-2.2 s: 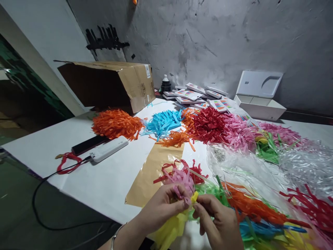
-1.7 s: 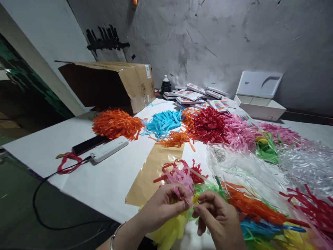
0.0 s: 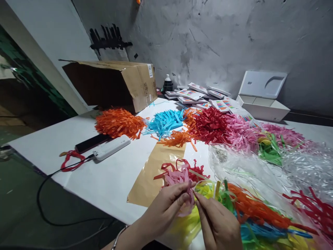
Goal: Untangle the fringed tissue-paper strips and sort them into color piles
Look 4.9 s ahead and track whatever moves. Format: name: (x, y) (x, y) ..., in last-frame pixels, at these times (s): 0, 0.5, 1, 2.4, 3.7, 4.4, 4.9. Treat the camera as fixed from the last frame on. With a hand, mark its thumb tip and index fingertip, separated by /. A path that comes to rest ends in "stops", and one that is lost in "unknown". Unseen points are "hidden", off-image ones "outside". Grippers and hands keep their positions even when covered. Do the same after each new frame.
yellow tissue tassel: (193, 215) (193, 215) (193, 215) (212, 225) hidden hidden outside
pink tissue tassel: (180, 183) (177, 180) (177, 181) (208, 199) hidden (293, 235) (293, 235)
red tissue tassel: (187, 171) (187, 171) (187, 171) (187, 171) (193, 187) (184, 219) (174, 247)
multicolored tassel garland: (258, 214) (258, 214) (258, 214) (283, 233) hidden (326, 238) (326, 238)
needle with white ribbon: (195, 193) (198, 194) (198, 197) (179, 170) (233, 213) (208, 195) (209, 205)
left hand: (191, 195)/(199, 192) (190, 197)/(198, 193) (192, 202)/(199, 203) (148, 152)/(146, 152) (206, 195)/(206, 201) (194, 194)/(194, 188) (185, 220)/(187, 215)
right hand: (200, 206)/(193, 193) (203, 208)/(198, 199) (201, 207)/(194, 203) (240, 195)/(235, 192) unknown

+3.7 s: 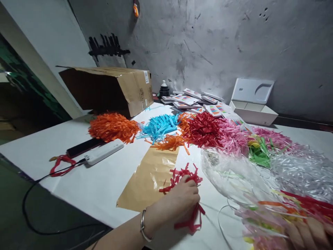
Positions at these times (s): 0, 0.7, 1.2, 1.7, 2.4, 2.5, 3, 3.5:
red tissue tassel: (185, 191) (171, 221) (162, 248) (162, 249) (169, 233) (170, 229) (174, 212) (177, 213)
needle with white ribbon: (221, 215) (197, 198) (195, 207) (203, 213) (191, 209) (191, 206) (191, 199) (190, 194)
left hand: (196, 198)/(196, 204) (179, 195)/(181, 190) (170, 221)/(173, 217) (180, 225)/(188, 223) (183, 210)/(191, 208) (182, 207)/(191, 205) (184, 191)/(190, 195) (185, 202)/(193, 206)

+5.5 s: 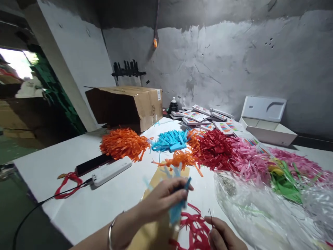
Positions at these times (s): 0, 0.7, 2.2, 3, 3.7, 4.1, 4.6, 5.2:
red tissue tassel: hidden outside (201, 226) (199, 225) (207, 238) (200, 237) (211, 245) (211, 249)
blue tissue tassel: (176, 198) outside outside outside outside outside outside outside
orange tissue tassel: (180, 160) (180, 160) (176, 160) (173, 164) (206, 214) (190, 193) (190, 221) (187, 235)
needle with white ribbon: hidden (215, 229) (212, 218) (212, 221) (223, 219) (225, 216) (220, 216) (209, 226)
left hand: (186, 188)/(190, 191) (210, 222)/(215, 223) (197, 164)/(196, 159) (187, 160)/(188, 161) (201, 212)/(207, 213) (162, 186)/(174, 174) (204, 215)/(210, 224) (206, 225)/(202, 216)

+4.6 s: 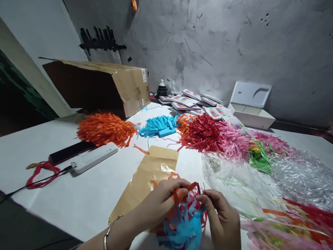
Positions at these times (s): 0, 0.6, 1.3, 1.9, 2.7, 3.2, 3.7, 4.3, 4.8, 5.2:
red tissue tassel: (195, 212) (195, 212) (197, 216) (196, 218) (191, 209) (195, 217) (195, 217) (205, 236) (310, 211) (296, 211)
blue tissue tassel: (183, 228) (178, 235) (177, 234) (176, 238) (174, 227) (173, 231) (174, 233) (183, 236) (247, 234) (255, 224)
orange tissue tassel: (177, 196) (175, 204) (181, 203) (181, 207) (165, 192) (163, 197) (168, 198) (179, 197) (243, 197) (243, 198)
multicolored tassel garland: (301, 224) (301, 224) (301, 224) (301, 224) (301, 224) (301, 224) (301, 224) (301, 224) (326, 242) (306, 236)
needle with white ribbon: (203, 189) (193, 198) (197, 195) (193, 200) (200, 190) (200, 188) (202, 188) (181, 183) (177, 171) (174, 182)
left hand: (189, 190)/(194, 196) (191, 197)/(188, 191) (187, 203)/(192, 207) (190, 206)/(196, 206) (174, 164)/(171, 170) (164, 179)/(171, 173) (166, 193)/(176, 184) (159, 151)/(159, 157) (140, 145)/(142, 142) (148, 150)/(148, 146)
right hand: (204, 198)/(201, 197) (196, 204)/(190, 210) (196, 202)/(195, 195) (193, 206)/(190, 208) (213, 205)/(209, 202) (202, 186)/(197, 198) (202, 189)/(197, 200) (206, 204)/(200, 209) (262, 205)/(254, 196) (188, 194)/(184, 181)

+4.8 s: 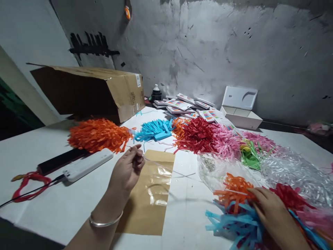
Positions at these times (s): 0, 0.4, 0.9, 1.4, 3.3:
red tissue tassel: (289, 198) (275, 197) (275, 197) hidden hidden
blue tissue tassel: (240, 226) (245, 214) (245, 214) hidden (236, 183)
orange tissue tassel: (235, 192) (233, 190) (233, 190) (233, 190) (221, 123)
multicolored tassel garland: (302, 222) (285, 219) (285, 219) hidden (241, 172)
needle with white ribbon: (174, 172) (171, 182) (171, 158) (184, 178) (182, 183)
left hand: (137, 149)/(140, 146) (146, 153)/(146, 149) (134, 149)/(137, 153) (130, 154)/(128, 159) (226, 148)/(214, 148)
right hand: (252, 198)/(246, 191) (185, 193)/(181, 181) (206, 160)/(203, 165) (252, 167)/(245, 169) (252, 236)/(245, 221)

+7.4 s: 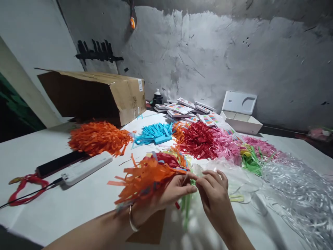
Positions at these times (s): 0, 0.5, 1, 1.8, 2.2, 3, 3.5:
orange tissue tassel: (145, 179) (139, 183) (138, 200) (164, 189) (155, 183) (160, 243) outside
multicolored tassel garland: (166, 174) (163, 174) (170, 200) (187, 218) (179, 207) (179, 213) (186, 232)
needle with white ribbon: (199, 179) (228, 194) (248, 234) (222, 190) (190, 196) (152, 176) (152, 182)
left hand: (198, 187)/(197, 185) (184, 174)/(184, 177) (194, 192)/(193, 199) (175, 178)/(173, 181) (184, 181)/(185, 188) unknown
right hand: (202, 184)/(196, 185) (261, 205)/(257, 204) (198, 199)/(192, 202) (226, 189)/(224, 193) (194, 192)/(192, 204) (202, 214)/(204, 232) (199, 229)/(205, 249)

